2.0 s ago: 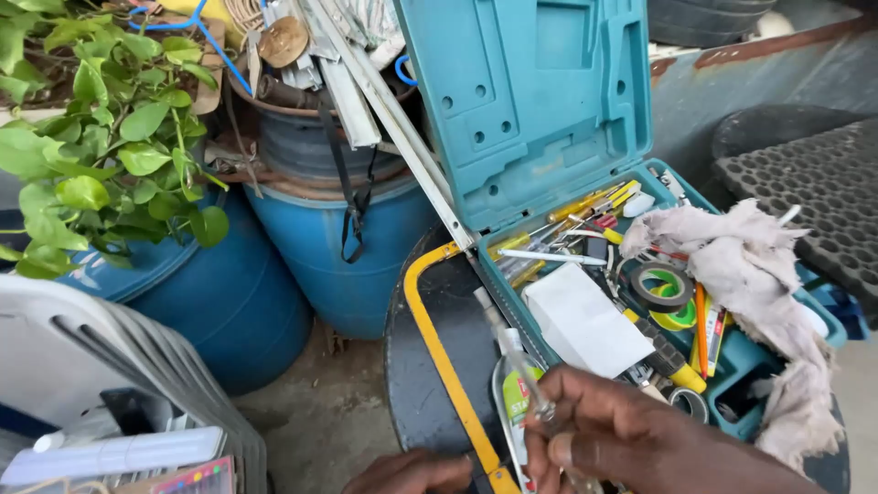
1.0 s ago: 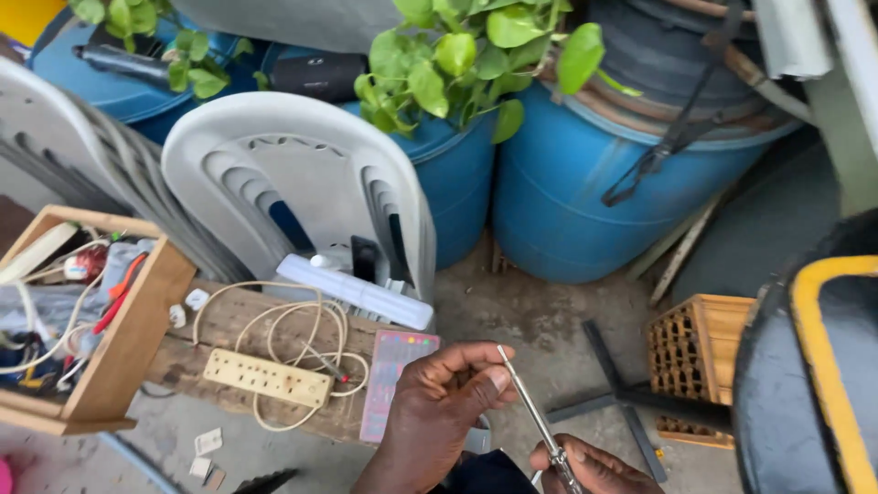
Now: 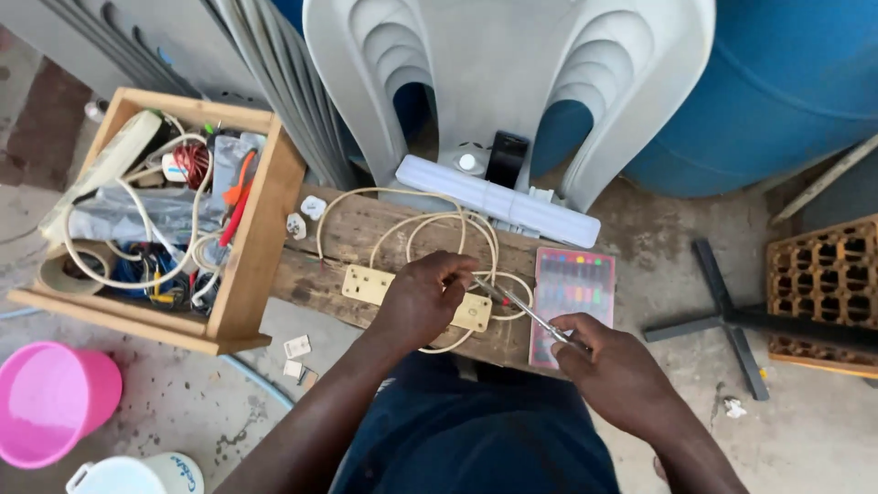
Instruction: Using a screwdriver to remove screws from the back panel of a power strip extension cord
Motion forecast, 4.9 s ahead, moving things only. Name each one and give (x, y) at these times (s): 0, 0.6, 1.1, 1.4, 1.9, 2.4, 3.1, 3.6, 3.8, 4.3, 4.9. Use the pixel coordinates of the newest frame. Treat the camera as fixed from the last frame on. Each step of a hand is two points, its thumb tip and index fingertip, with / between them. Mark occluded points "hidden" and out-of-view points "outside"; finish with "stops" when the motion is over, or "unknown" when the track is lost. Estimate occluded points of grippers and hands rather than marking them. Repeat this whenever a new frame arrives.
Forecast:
long clear-handled screwdriver: (542, 324) (511, 342) (487, 331) (487, 331) (488, 323) (475, 310) (480, 326) (488, 319) (482, 323) (480, 322) (470, 324)
cream power strip with cord: (414, 299) (411, 294) (394, 283) (394, 284) (393, 285) stops
left hand: (468, 281)/(477, 264) (464, 330)/(486, 294) (451, 319)/(469, 286) stops
right hand: (558, 346)/(551, 321) (517, 351)/(523, 347) (498, 340)/(509, 356) (498, 336)/(508, 342) (499, 322)/(513, 335) (476, 316)/(504, 327) (486, 336)/(504, 340) (496, 326)/(503, 319) (483, 330)/(500, 330) (490, 331)/(494, 342) (474, 330)/(494, 343)

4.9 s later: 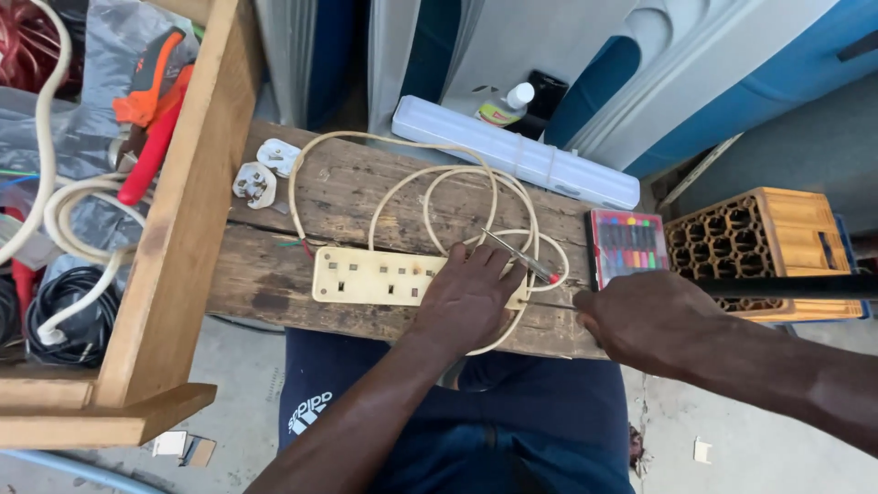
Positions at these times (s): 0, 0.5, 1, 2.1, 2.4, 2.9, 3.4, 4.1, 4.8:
long clear-handled screwdriver: (562, 307) (563, 298) (564, 297) (598, 304) (602, 308) (609, 303) (600, 306) (612, 312) (617, 303)
cream power strip with cord: (418, 280) (423, 279) (427, 281) (429, 279) (428, 281) (427, 278) (426, 279) (426, 277) (439, 277)
right hand: (581, 312)/(601, 326) (566, 305)/(563, 289) (576, 303)/(588, 294) (593, 287)/(614, 282) (604, 313)/(614, 290) (618, 308)/(612, 279) (614, 309)/(608, 277) (627, 304)/(618, 264) (631, 295)/(632, 244)

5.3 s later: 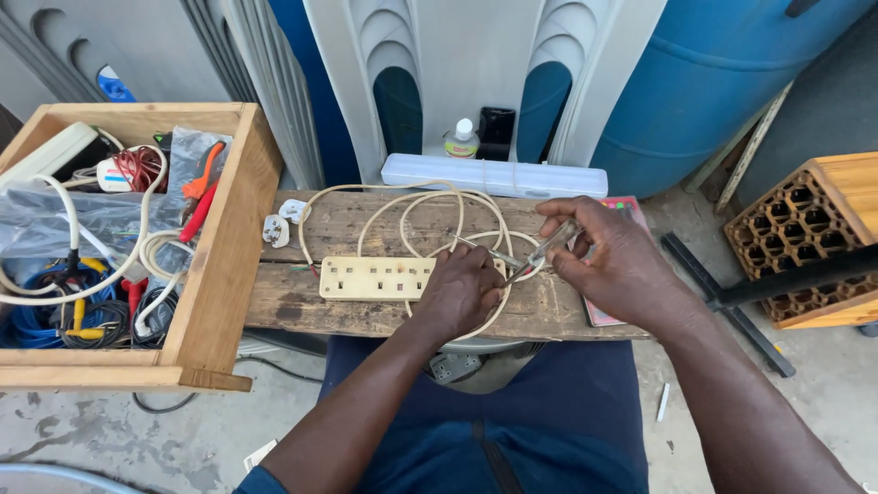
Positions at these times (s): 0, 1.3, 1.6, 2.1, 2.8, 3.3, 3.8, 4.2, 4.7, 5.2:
long clear-handled screwdriver: (542, 251) hidden hidden (728, 314) (765, 341) (737, 349) (739, 331) (743, 328) (753, 324) (714, 312)
clear plastic case lid: (624, 220) (624, 220) (636, 252) (667, 221) (687, 247) (683, 257) (687, 240) (679, 239) (685, 238) (637, 214)
red precision screwdriver set case: (624, 222) (624, 222) (631, 256) (592, 259) stops
left hand: (501, 296)/(496, 291) (565, 239)/(555, 240) (580, 247)/(573, 251) (637, 218)/(637, 217) (566, 259)/(567, 274) (559, 266)/(559, 271) (568, 266)/(568, 269) (569, 269)/(569, 271) (587, 278)/(584, 282) (546, 253)/(548, 255)
right hand: (564, 255)/(546, 207) (689, 232)/(688, 231) (653, 264)/(662, 264) (671, 225)/(664, 240) (724, 266)/(726, 267) (720, 283)/(708, 283) (725, 265)/(711, 264) (726, 258)/(711, 259) (732, 254)/(714, 256) (685, 231)/(672, 232)

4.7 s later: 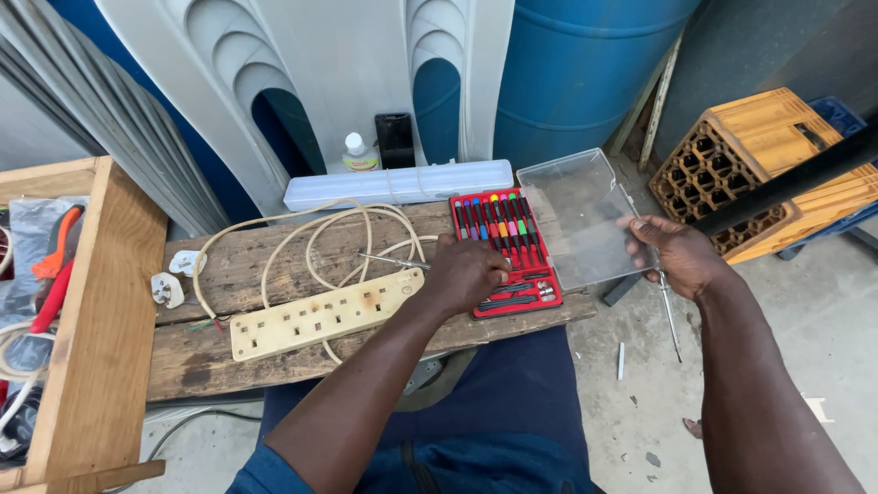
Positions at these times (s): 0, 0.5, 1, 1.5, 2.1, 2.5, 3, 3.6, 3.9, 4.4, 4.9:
long clear-handled screwdriver: (663, 288) (626, 284) (552, 300) (381, 283) (384, 254) (421, 243) (445, 243) (490, 203) (507, 220) (408, 275) (398, 269)
small tester screwdriver with red cap: (395, 261) (395, 261) (395, 261) (395, 261) (395, 261) (395, 261) (402, 270) (452, 210) (486, 238) (476, 245) (476, 245)
cream power strip with cord: (328, 314) (328, 314) (328, 314) (328, 314) (328, 314) (334, 315) (323, 326) (316, 325) (319, 325) (299, 342) (303, 362)
clear plastic case lid: (583, 220) (536, 205) (439, 224) (210, 255) outside (1, 264) stops
left hand: (506, 272)/(506, 277) (458, 257)/(462, 258) (390, 267)/(393, 252) (110, 296)/(118, 274) outside (351, 344)/(337, 287) (342, 350)/(332, 294) (339, 353)/(329, 296) (340, 353)/(331, 294) (320, 374)/(310, 311) (324, 391)/(312, 328)
right hand: (633, 224)/(619, 228) (586, 210)/(577, 212) (480, 226)/(477, 222) (290, 238)/(293, 207) (347, 203)/(338, 204) (408, 247)/(397, 241) (425, 256)/(436, 248) (483, 228)/(486, 216) (482, 236)/(502, 236) (380, 257)/(409, 252) (327, 221)/(351, 213)

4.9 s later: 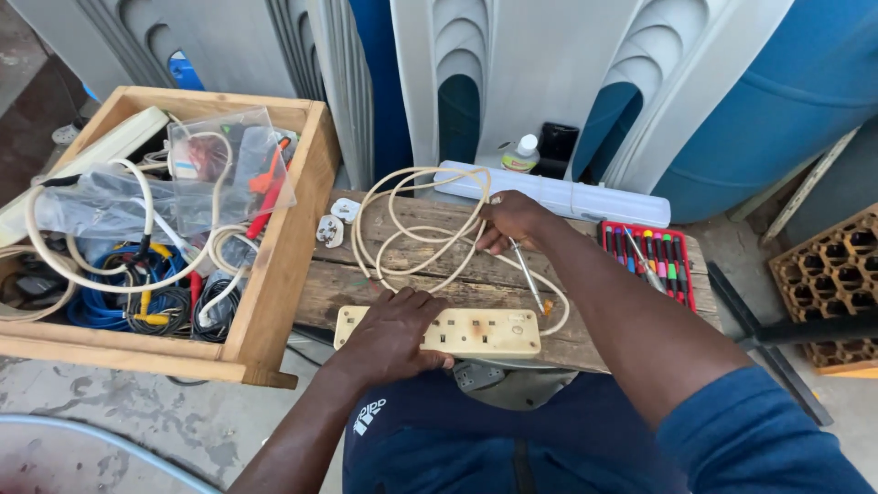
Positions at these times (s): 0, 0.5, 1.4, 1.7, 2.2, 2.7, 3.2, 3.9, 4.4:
long clear-handled screwdriver: (525, 272) (588, 260) (561, 260) (515, 275) (507, 278) (507, 278) (498, 286) (526, 296) hidden
cream power strip with cord: (439, 331) (464, 295) (467, 294) (467, 293) (465, 291) (467, 291) (461, 295) stops
left hand: (449, 364)/(447, 302) (471, 328)/(470, 274) (477, 324)/(478, 269) (481, 320)/(480, 273) (482, 320)/(480, 273) (482, 320)/(482, 271) (481, 320)/(481, 274) stops
right hand: (478, 208)/(493, 206) (594, 154)/(580, 198) (604, 184)/(599, 234) (546, 196)/(544, 244) (541, 200)/(538, 248) (548, 206)/(530, 249) (500, 245)/(524, 272) (555, 293)/(565, 306) (513, 291)/(530, 295)

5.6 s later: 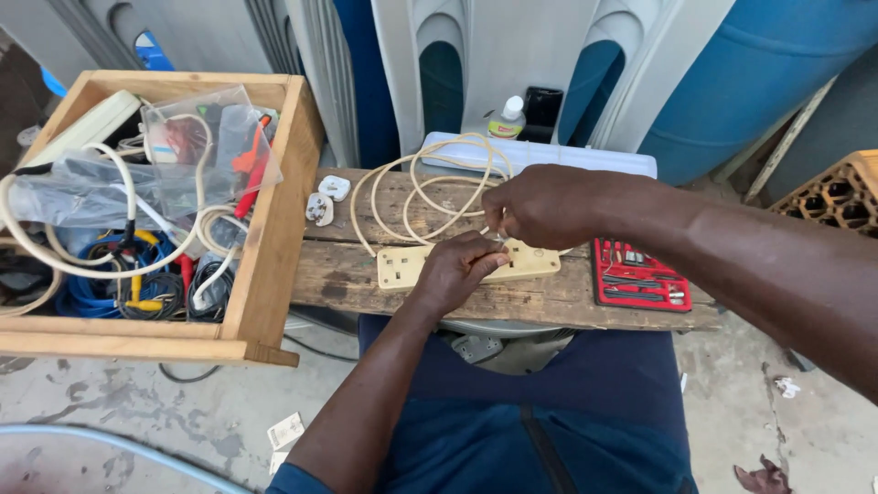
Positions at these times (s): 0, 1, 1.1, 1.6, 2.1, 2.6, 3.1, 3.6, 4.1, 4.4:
long clear-handled screwdriver: (497, 235) (510, 233) (505, 235) (512, 233) (553, 211) (696, 172) (708, 207) (701, 201) (513, 213) (466, 226)
left hand: (506, 259)/(508, 252) (520, 254)/(500, 248) (520, 254)/(495, 255) (522, 253)/(494, 247) (492, 268)/(491, 264) (536, 253)/(528, 259) (619, 251)/(617, 269) (495, 265)/(505, 231) (433, 296)/(427, 237) (436, 295)/(425, 239)
right hand: (500, 228)/(500, 228) (497, 208)/(528, 204) (502, 222)/(505, 218) (513, 220)/(512, 211) (567, 212)/(561, 167) (722, 156)/(736, 135) (737, 194)/(748, 180) (726, 176)/(724, 178) (528, 201)/(532, 169) (477, 214)/(476, 195)

